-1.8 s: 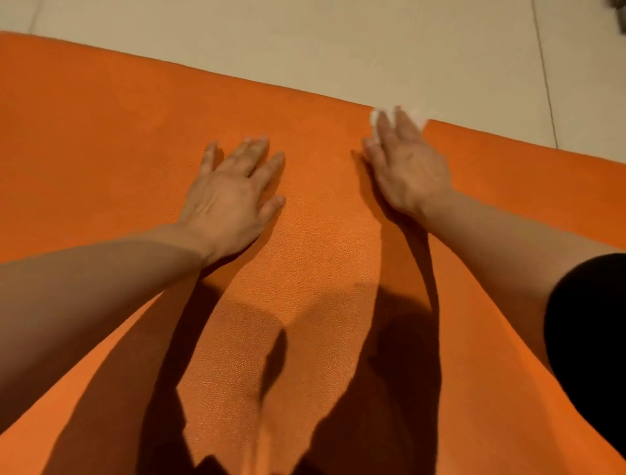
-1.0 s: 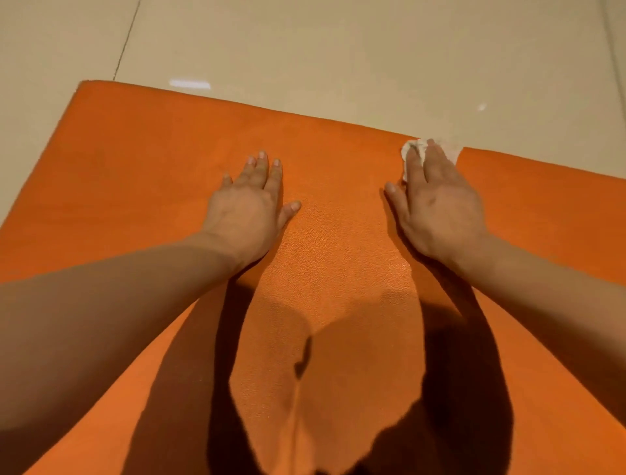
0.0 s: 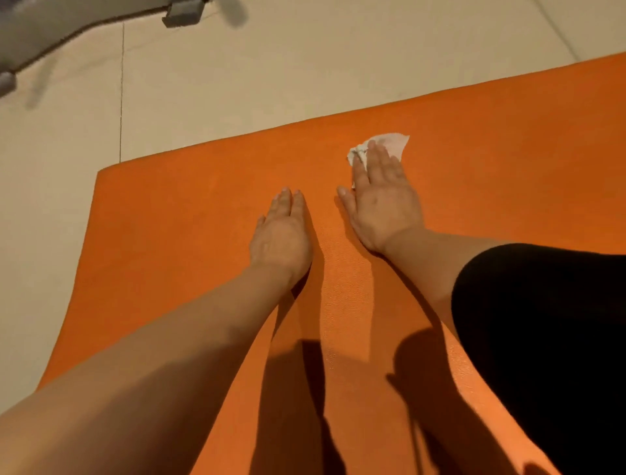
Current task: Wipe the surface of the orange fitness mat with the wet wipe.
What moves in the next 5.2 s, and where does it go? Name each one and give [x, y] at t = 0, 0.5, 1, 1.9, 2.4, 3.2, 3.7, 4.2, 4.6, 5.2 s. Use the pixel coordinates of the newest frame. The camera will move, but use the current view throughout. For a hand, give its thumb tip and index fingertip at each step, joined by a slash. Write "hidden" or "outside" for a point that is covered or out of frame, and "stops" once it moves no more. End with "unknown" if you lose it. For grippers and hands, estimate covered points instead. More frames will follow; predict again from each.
white wet wipe: [378, 151] [331, 189] [329, 219] [405, 228] [380, 273] [390, 374] outside outside outside outside
left hand: [296, 222]/[292, 186] [301, 247]/[297, 210] [299, 285]/[296, 242] [316, 329]/[304, 287] [314, 368]/[303, 322] [306, 463]/[305, 401] outside/[309, 463] outside outside outside
right hand: [341, 187]/[358, 152] [311, 224]/[315, 185] [322, 256]/[314, 218] [386, 264]/[383, 222] [359, 312]/[363, 265] [368, 415]/[368, 357] outside/[336, 465] outside outside outside

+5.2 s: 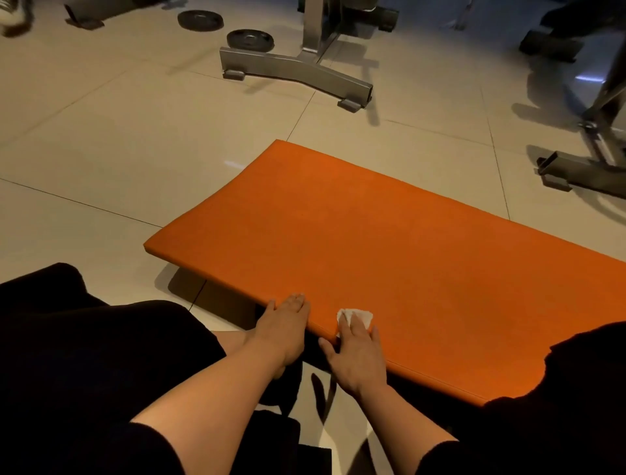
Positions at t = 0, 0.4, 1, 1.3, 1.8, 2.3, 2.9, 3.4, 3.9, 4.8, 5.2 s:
white wet wipe: [355, 320] [332, 304] [335, 287] [347, 288] [348, 279] [335, 263] [357, 255] [359, 241] [346, 229] [362, 213] [363, 208]
left hand: [296, 327]/[308, 293] [283, 309]/[287, 279] [300, 291]/[300, 268] [303, 284]/[301, 263] [304, 284]/[302, 263] [316, 269]/[312, 255] [315, 267]/[316, 258] [321, 243]/[324, 235] [326, 233]/[326, 226] [341, 222]/[344, 210] [344, 217]/[346, 208]
right hand: [321, 336]/[341, 305] [316, 321]/[319, 296] [317, 295]/[318, 282] [335, 295]/[336, 282] [330, 284]/[335, 273] [323, 270]/[323, 260] [345, 262]/[348, 250] [345, 243]/[347, 236] [335, 237]/[335, 227] [357, 222]/[351, 213] [354, 218]/[353, 206]

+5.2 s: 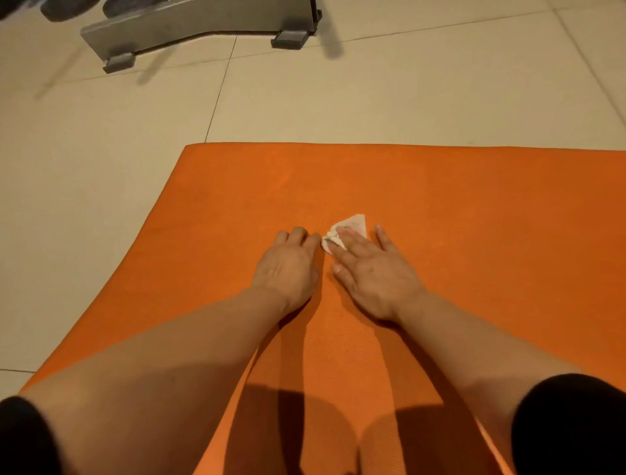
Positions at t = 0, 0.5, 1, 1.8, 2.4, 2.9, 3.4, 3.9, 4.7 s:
white wet wipe: [345, 232] [388, 190] [409, 167] [396, 151] [355, 148] [320, 143] [303, 141] [287, 152] [283, 195]
left hand: [317, 260]/[317, 235] [327, 230]/[327, 200] [333, 222]/[333, 199] [323, 206]/[317, 177] [302, 199]/[289, 172] [301, 199]/[289, 172] [302, 197]/[290, 170] [274, 224]/[266, 190] [258, 269]/[256, 234]
right hand: [333, 261]/[328, 231] [372, 211]/[373, 186] [391, 185]/[397, 165] [379, 167]/[383, 146] [335, 159]/[341, 143] [303, 158]/[306, 141] [291, 157]/[288, 140] [277, 176]/[273, 157] [271, 224]/[269, 200]

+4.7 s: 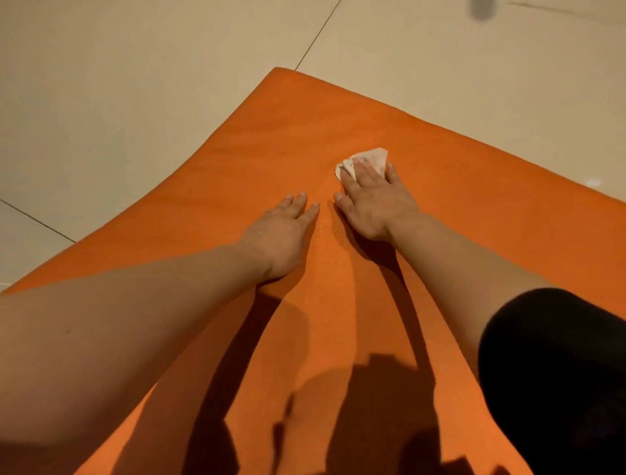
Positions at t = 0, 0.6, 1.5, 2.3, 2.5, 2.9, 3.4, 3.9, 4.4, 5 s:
white wet wipe: [362, 166] [332, 230] [271, 262] [299, 267] [206, 350] [168, 422] [187, 405] [134, 472] outside [110, 377]
left hand: [306, 233]/[317, 196] [284, 280]/[298, 245] [238, 331]/[243, 291] [186, 373]/[189, 323] [183, 381]/[187, 327] [159, 404]/[170, 354] [125, 430]/[141, 379] [68, 441]/[52, 395] [43, 437]/[21, 396] [69, 429]/[65, 379]
right hand: [337, 192]/[344, 164] [313, 269]/[313, 229] [260, 294]/[261, 255] [282, 296]/[283, 262] [190, 401]/[189, 344] outside/[157, 415] outside/[185, 386] outside outside [80, 441]/[108, 371]

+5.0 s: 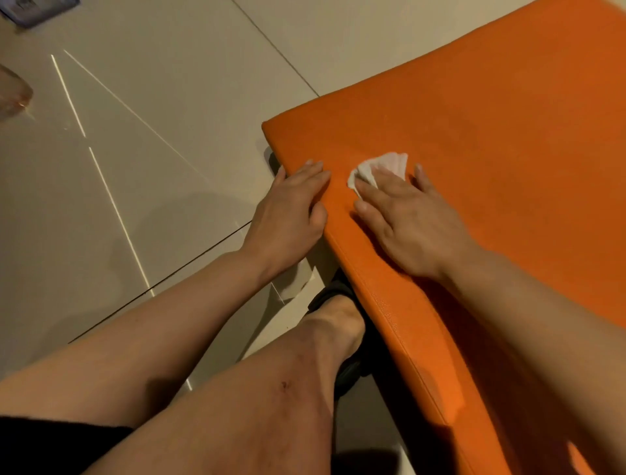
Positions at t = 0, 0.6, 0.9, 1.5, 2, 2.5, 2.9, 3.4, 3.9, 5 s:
white wet wipe: [379, 171] [438, 158] [469, 164] [502, 137] [558, 126] [604, 111] outside outside outside outside
left hand: [323, 197]/[328, 161] [381, 181]/[397, 145] [410, 172]/[417, 144] [448, 164]/[459, 136] [485, 149]/[506, 117] [531, 132]/[550, 103] [563, 125]/[582, 88] [604, 95]/[607, 74] [623, 96]/outside [622, 103]/outside
right hand: [354, 200]/[355, 174] [415, 182]/[414, 155] [441, 175]/[442, 158] [470, 156]/[476, 134] [524, 145]/[530, 126] [568, 118]/[572, 111] [599, 105]/[612, 100] outside outside outside

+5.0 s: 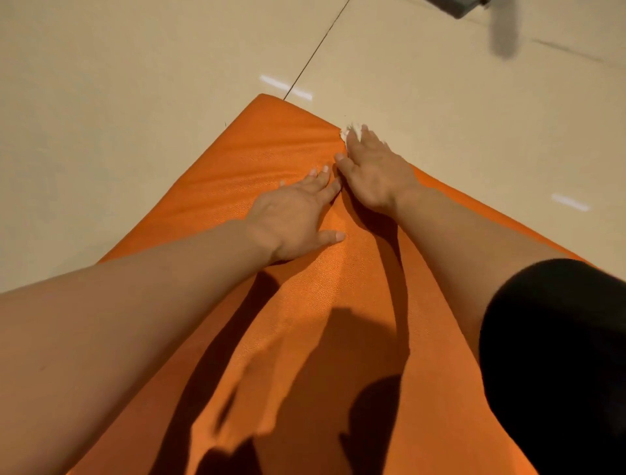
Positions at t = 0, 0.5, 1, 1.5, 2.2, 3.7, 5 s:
white wet wipe: [360, 137] [306, 118] [336, 135] [303, 150] [289, 196] [209, 324] [143, 344]
left hand: [346, 232]/[343, 170] [281, 202]/[274, 163] [281, 201]/[273, 160] [279, 201]/[271, 160] [239, 253]/[227, 198] [153, 352]/[151, 292] [62, 461]/[66, 385]
right hand: [338, 154]/[349, 125] [284, 141]/[296, 111] [312, 162]/[326, 130] [275, 183]/[286, 148] [258, 237]/[268, 196] [159, 389]/[190, 312] [87, 400]/[123, 333]

